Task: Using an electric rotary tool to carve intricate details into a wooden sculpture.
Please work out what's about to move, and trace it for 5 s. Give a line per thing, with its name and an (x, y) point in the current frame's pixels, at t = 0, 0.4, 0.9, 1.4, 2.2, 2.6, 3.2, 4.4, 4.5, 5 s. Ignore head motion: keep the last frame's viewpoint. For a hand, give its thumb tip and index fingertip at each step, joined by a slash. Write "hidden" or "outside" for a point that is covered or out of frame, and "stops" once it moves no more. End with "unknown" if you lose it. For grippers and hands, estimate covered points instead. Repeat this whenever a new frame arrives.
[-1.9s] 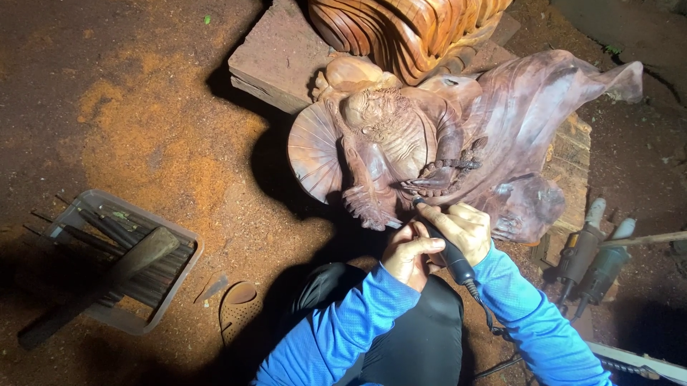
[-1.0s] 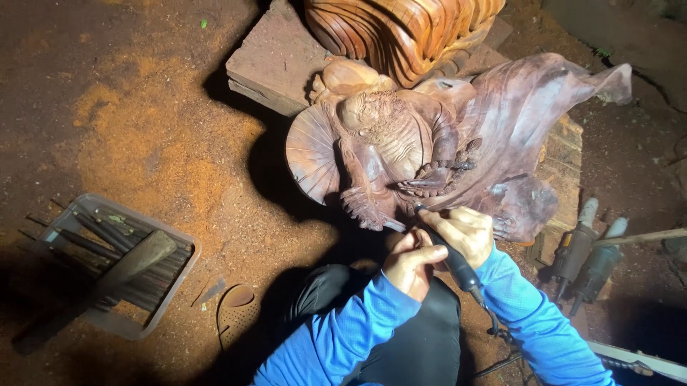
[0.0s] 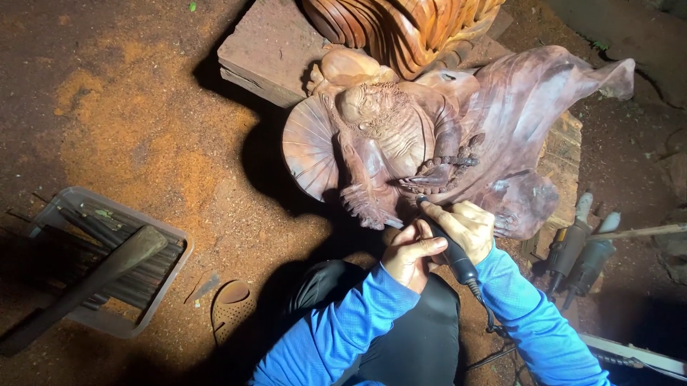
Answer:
black handheld rotary carving tool: (452, 249) (451, 248) (449, 247) (451, 253) (445, 294) (449, 278) (390, 282) (390, 272) (389, 272) (377, 268)
left hand: (447, 241)/(427, 240) (446, 241)/(427, 239) (446, 241)/(426, 238) (443, 242)/(425, 239) (428, 249)/(443, 249) (433, 236)/(449, 234) (399, 255)/(404, 257) (395, 254)/(401, 248) (388, 248)/(396, 248) (374, 240)/(378, 240)
right hand: (421, 229)/(420, 204) (428, 248)/(423, 204) (427, 248)/(423, 202) (424, 236)/(422, 206) (435, 313)/(448, 281) (472, 333)/(449, 269) (370, 309)/(369, 283) (388, 287)/(380, 271) (395, 285)/(394, 257) (379, 289)/(390, 247)

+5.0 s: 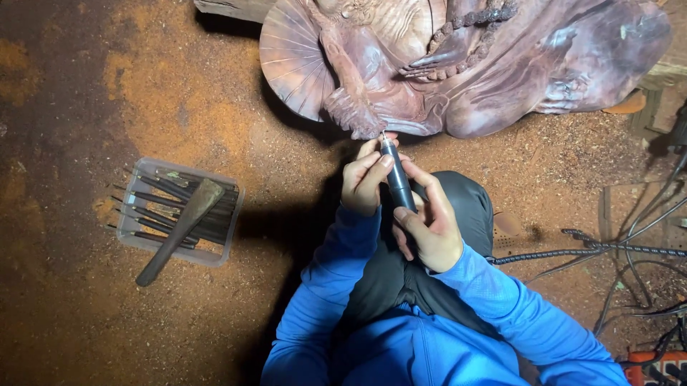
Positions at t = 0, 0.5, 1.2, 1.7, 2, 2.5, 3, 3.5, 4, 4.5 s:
black handheld rotary carving tool: (399, 190) (401, 189) (403, 191) (396, 193) (413, 198) (394, 194) (411, 199) (414, 201) (457, 214) (461, 213)
left hand: (393, 158)/(403, 156) (396, 157)/(405, 160) (401, 160)/(412, 164) (392, 162)/(402, 159) (412, 167)/(419, 167) (386, 162)/(399, 157) (411, 167)/(418, 167) (414, 168)/(423, 172) (453, 190)/(466, 190) (459, 188)/(466, 191)
right hand: (401, 212)/(407, 163) (402, 208)/(412, 161) (402, 213)/(417, 166) (395, 213)/(407, 164) (408, 216)/(427, 170) (391, 211)/(399, 162) (407, 216)/(425, 170) (408, 217)/(425, 170) (446, 228)/(468, 189) (445, 228)/(463, 191)

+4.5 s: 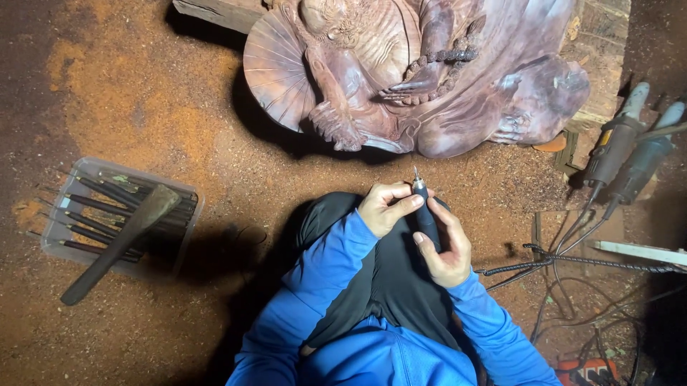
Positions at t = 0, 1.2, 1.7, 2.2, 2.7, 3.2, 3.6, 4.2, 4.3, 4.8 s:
black handheld rotary carving tool: (426, 222) (455, 223) (450, 222) (444, 224) (443, 220) (440, 217) stops
left hand: (427, 199)/(431, 202) (433, 179)/(441, 182) (429, 176)/(436, 181) (427, 174)/(436, 179) (427, 175)/(438, 176) (432, 168)/(440, 173) (434, 170)/(443, 173) (433, 170)/(450, 166) (432, 169)/(446, 178) (435, 167)/(449, 164)
right hand: (412, 236)/(428, 203) (421, 199)/(429, 174) (421, 198)/(427, 171) (412, 190)/(419, 167) (406, 185)/(412, 162) (404, 174)/(410, 151) (411, 175)/(421, 149) (411, 171)/(422, 142) stops

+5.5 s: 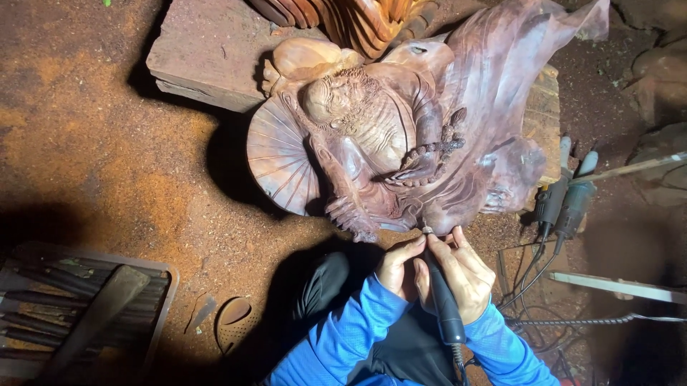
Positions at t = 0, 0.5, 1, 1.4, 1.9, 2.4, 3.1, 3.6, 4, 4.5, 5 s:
black handheld rotary carving tool: (443, 294) (473, 321) (453, 299) (447, 295) (432, 306) (478, 274) (536, 191) (536, 213) (530, 252) (529, 265) (545, 270)
wooden sculpture of a robed figure with beads: (428, 127) (428, 127) (428, 127) (428, 127) (428, 127) (428, 127) (416, 122) (396, 118) stops
left hand: (420, 243)/(438, 237) (454, 275)/(474, 266) (428, 253)/(439, 253) (418, 248)/(429, 243) (435, 269)/(444, 268) (425, 270)/(424, 254) (370, 217)/(310, 195) (352, 238)/(304, 224) (518, 274)/(514, 247) (526, 264)/(528, 247) (513, 263)/(512, 247)
right hand: (421, 257)/(433, 236) (447, 300)/(464, 270) (423, 290)/(432, 258) (419, 281)/(424, 254) (436, 298)/(433, 279) (465, 283)/(465, 272) (522, 183)/(517, 188) (522, 207)/(531, 204) (523, 259)/(530, 224) (516, 280)/(511, 246) (514, 317)/(506, 270)

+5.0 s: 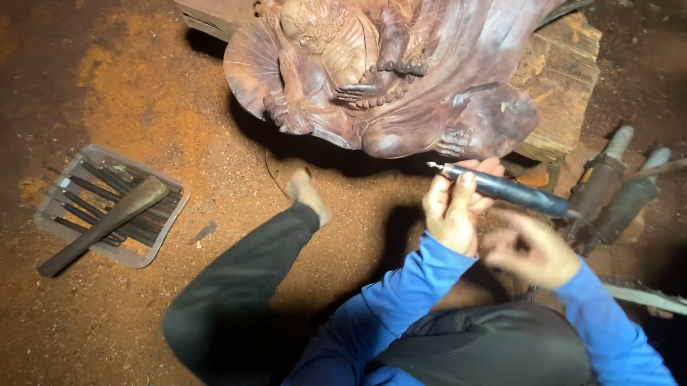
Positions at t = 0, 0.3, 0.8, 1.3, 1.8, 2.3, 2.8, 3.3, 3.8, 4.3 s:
black handheld rotary carving tool: (507, 190) (521, 206) (482, 205) (469, 194) (456, 182) (453, 183) (452, 184) (454, 182) (457, 182) (461, 181)
left hand: (469, 178)/(473, 164) (474, 194)/(488, 184) (439, 197)/(446, 185) (423, 183)/(432, 173) (405, 168)/(420, 160) (404, 168)/(419, 161) (403, 167)/(419, 162) (406, 168)/(421, 162) stops
right hand: (493, 265)/(492, 213) (559, 211)/(516, 187) (476, 205)/(458, 188) (455, 194)/(440, 176) (434, 177)/(426, 161) (429, 177)/(422, 163) (426, 176)/(421, 163) (432, 168)/(420, 162) (436, 169)/(425, 162) (440, 169)/(431, 162)

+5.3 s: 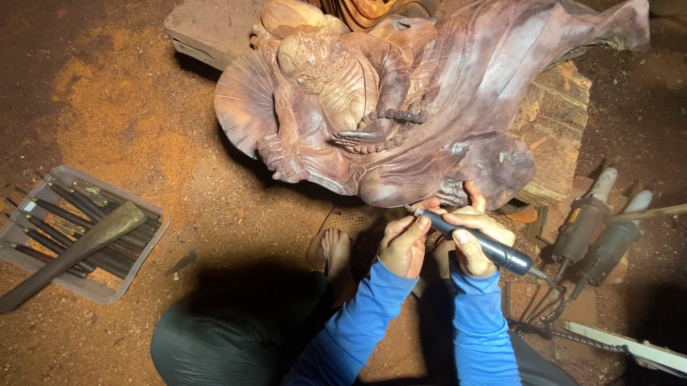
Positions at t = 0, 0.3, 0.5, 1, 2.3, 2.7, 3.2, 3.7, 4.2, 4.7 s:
black handheld rotary carving tool: (477, 241) (480, 242) (482, 242) (486, 275) (481, 248) (495, 245) (502, 245) (509, 245) (497, 247) (499, 244)
left hand: (424, 219)/(435, 215) (427, 218)/(439, 216) (431, 218)/(442, 215) (451, 229)/(467, 225) (434, 213)/(449, 209) (446, 211)/(459, 207) (452, 212)/(464, 208) (461, 209)/(467, 203) (443, 216)/(460, 210) (448, 215)/(460, 208)
right hand: (458, 233)/(448, 221) (460, 229)/(448, 218) (464, 230)/(453, 219) (466, 275)/(463, 240) (463, 236)/(457, 221) (474, 233)/(467, 219) (483, 229)/(475, 216) (489, 229)/(480, 217) (475, 237)/(465, 223) (478, 234)/(469, 220)

